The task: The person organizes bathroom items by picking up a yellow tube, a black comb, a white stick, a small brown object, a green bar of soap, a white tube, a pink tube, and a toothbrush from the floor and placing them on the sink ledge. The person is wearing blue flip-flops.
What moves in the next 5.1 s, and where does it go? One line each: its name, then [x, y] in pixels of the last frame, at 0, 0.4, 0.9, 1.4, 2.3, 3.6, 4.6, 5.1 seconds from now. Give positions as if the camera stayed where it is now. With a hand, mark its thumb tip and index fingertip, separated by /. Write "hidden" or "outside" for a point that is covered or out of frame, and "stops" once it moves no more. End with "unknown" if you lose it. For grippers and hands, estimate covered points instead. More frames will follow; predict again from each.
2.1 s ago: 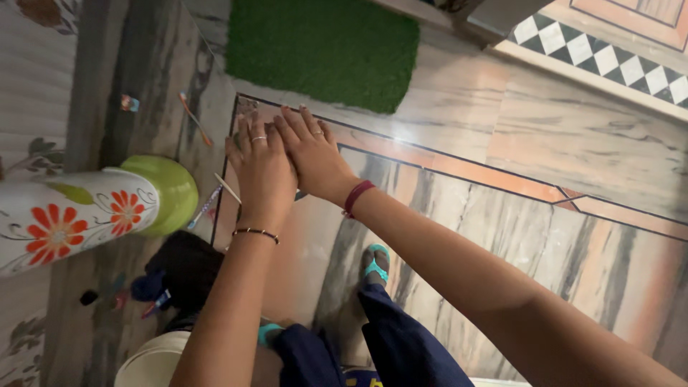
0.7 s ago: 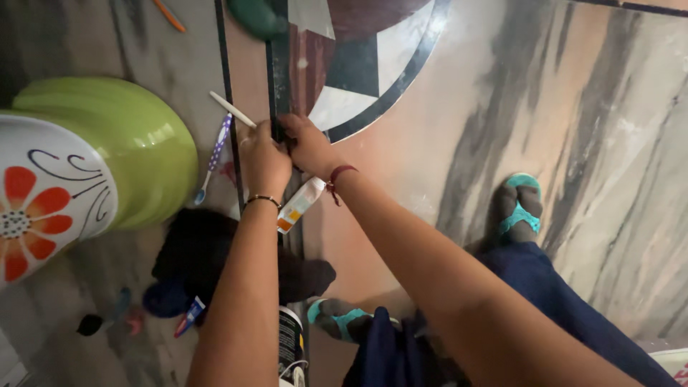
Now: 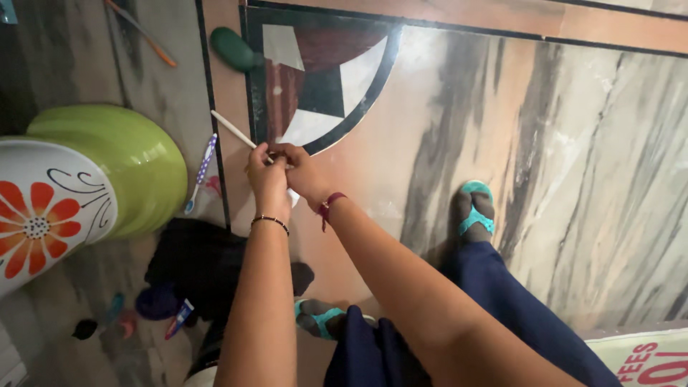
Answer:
thin white stick: [239, 133] [239, 122] [235, 111] outside hidden hidden hidden hidden
left hand: [284, 154]/[267, 140] [274, 151]/[255, 141] [261, 148]/[263, 136] [309, 115]/[323, 91] unknown
right hand: [275, 171]/[270, 150] [277, 157]/[268, 131] [264, 160]/[252, 139] [311, 156]/[309, 114] unknown

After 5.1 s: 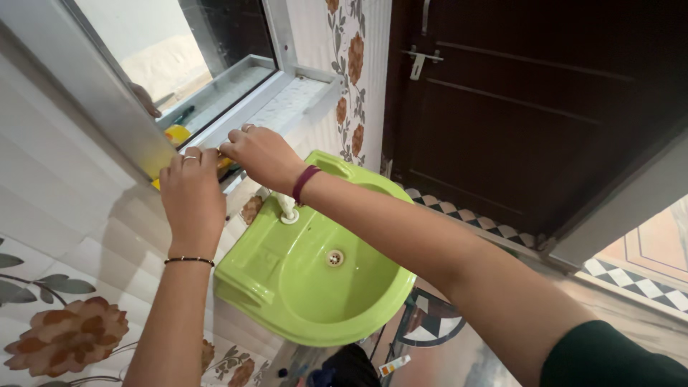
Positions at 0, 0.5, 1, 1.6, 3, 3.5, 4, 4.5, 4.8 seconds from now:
thin white stick: hidden [220, 163] [222, 168] hidden hidden hidden [205, 181] [205, 181] hidden
left hand: [207, 171]/[215, 156] [204, 169]/[207, 154] [213, 183]/[214, 162] [213, 179]/[216, 165] [225, 173]/[223, 169] [228, 179]/[225, 167] [306, 191]/[300, 175] [392, 225]/[377, 192] [442, 234]/[427, 202]
right hand: [243, 156]/[232, 154] [234, 157]/[235, 155] [242, 161]/[232, 162] [238, 165]/[228, 165] [234, 165]/[229, 159] [270, 180]/[244, 161] [306, 208]/[302, 170] [390, 237]/[385, 195] [440, 241]/[436, 204]

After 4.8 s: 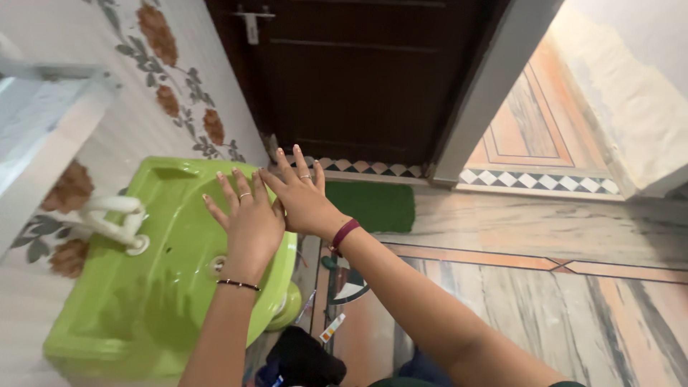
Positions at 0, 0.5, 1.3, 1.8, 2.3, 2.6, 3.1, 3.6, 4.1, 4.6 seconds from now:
left hand: [278, 200]/[253, 172] [380, 176]/[361, 153] [390, 170]/[378, 153] [380, 181]/[368, 162] [376, 202]/[367, 188] [377, 206]/[368, 193] [368, 203]/[359, 191] [363, 201]/[351, 193] stops
right hand: [279, 207]/[261, 171] [373, 185]/[367, 154] [388, 173]/[380, 152] [376, 185]/[369, 161] [374, 206]/[368, 186] [376, 213]/[369, 192] [367, 208]/[359, 192] [368, 218]/[353, 190] [366, 216]/[352, 190] [365, 211]/[353, 194]

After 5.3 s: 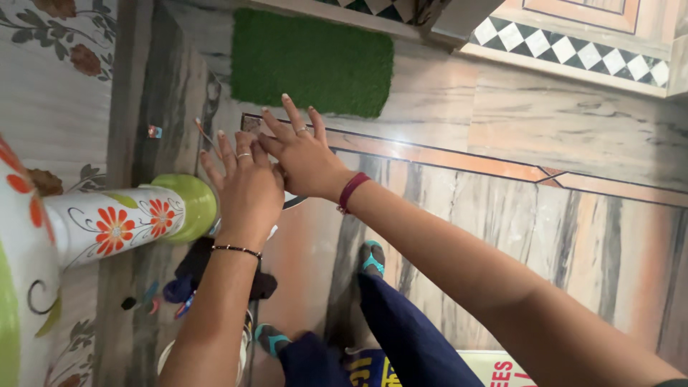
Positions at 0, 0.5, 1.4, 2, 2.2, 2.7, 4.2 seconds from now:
small dark brown object: hidden hidden hidden hidden [276, 187] [276, 187] [360, 239]
left hand: [277, 168]/[253, 139] [284, 167]/[267, 146] [286, 189]/[278, 176] [286, 197]/[281, 188] [280, 200]/[276, 190] [278, 190]/[271, 180] [336, 226]/[333, 228]
right hand: [279, 173]/[260, 138] [288, 180]/[271, 147] [293, 199]/[279, 171] [293, 205]/[282, 185] [288, 207]/[278, 189] [290, 199]/[281, 186] [362, 264]/[362, 243]

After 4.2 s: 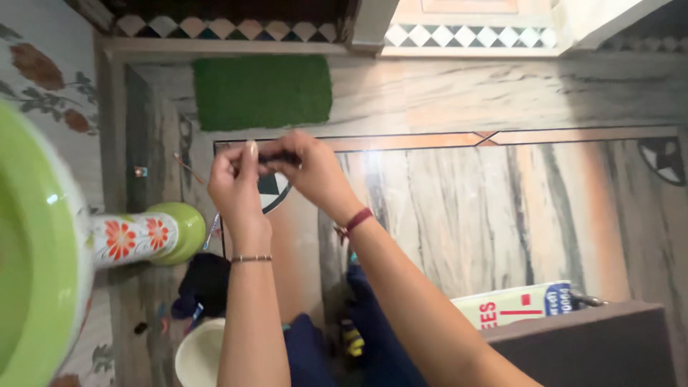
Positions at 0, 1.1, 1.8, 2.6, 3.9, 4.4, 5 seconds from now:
small dark brown object: [275, 159] outside outside hidden hidden hidden hidden
left hand: [251, 144]/[252, 151] outside unknown
right hand: [273, 165]/[269, 150] outside unknown

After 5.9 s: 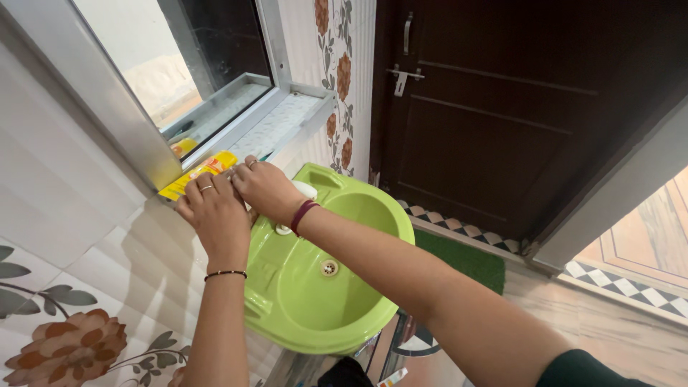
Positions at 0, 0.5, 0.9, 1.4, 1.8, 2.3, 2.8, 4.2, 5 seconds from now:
left hand: [231, 187]/[225, 183] [233, 189]/[223, 185] [229, 185]/[220, 185] [234, 184]/[221, 175] [259, 196]/[245, 169] [343, 216]/[324, 189] [435, 231]/[424, 200] [500, 246]/[489, 224] [506, 245]/[497, 224]
right hand: [245, 191]/[238, 177] [244, 190]/[233, 170] [247, 196]/[235, 171] [254, 209]/[232, 173] [275, 203]/[255, 172] [348, 224]/[331, 191] [446, 233]/[437, 204] [497, 248]/[491, 226] [506, 244]/[501, 225]

